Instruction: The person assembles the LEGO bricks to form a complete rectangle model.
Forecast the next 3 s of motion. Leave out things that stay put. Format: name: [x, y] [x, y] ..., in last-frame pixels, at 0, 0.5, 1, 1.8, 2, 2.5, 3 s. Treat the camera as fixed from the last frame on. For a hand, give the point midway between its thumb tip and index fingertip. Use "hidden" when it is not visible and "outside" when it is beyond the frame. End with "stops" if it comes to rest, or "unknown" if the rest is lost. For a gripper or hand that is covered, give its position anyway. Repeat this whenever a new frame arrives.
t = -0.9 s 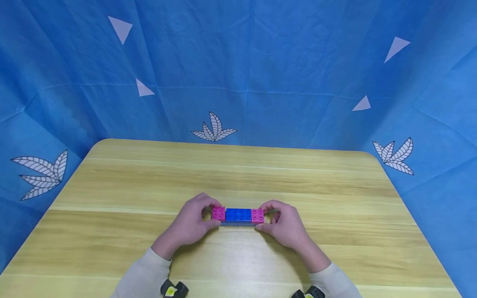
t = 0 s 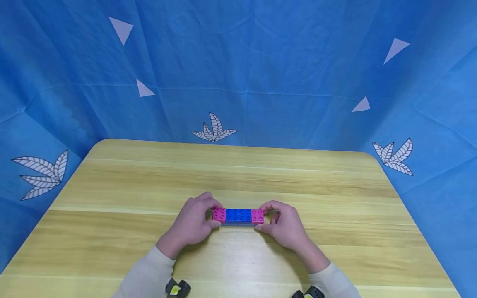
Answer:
small pink square LEGO brick: [219, 215] [219, 216] [220, 215] [219, 212] [219, 209] [220, 204] [221, 202]
blue and pink LEGO assembly: [238, 217] [238, 217] [238, 217] [238, 216] [239, 214] [238, 210] [239, 207]
left hand: [224, 217] [223, 218] [223, 217] [220, 214] [220, 211] [221, 207] [221, 205]

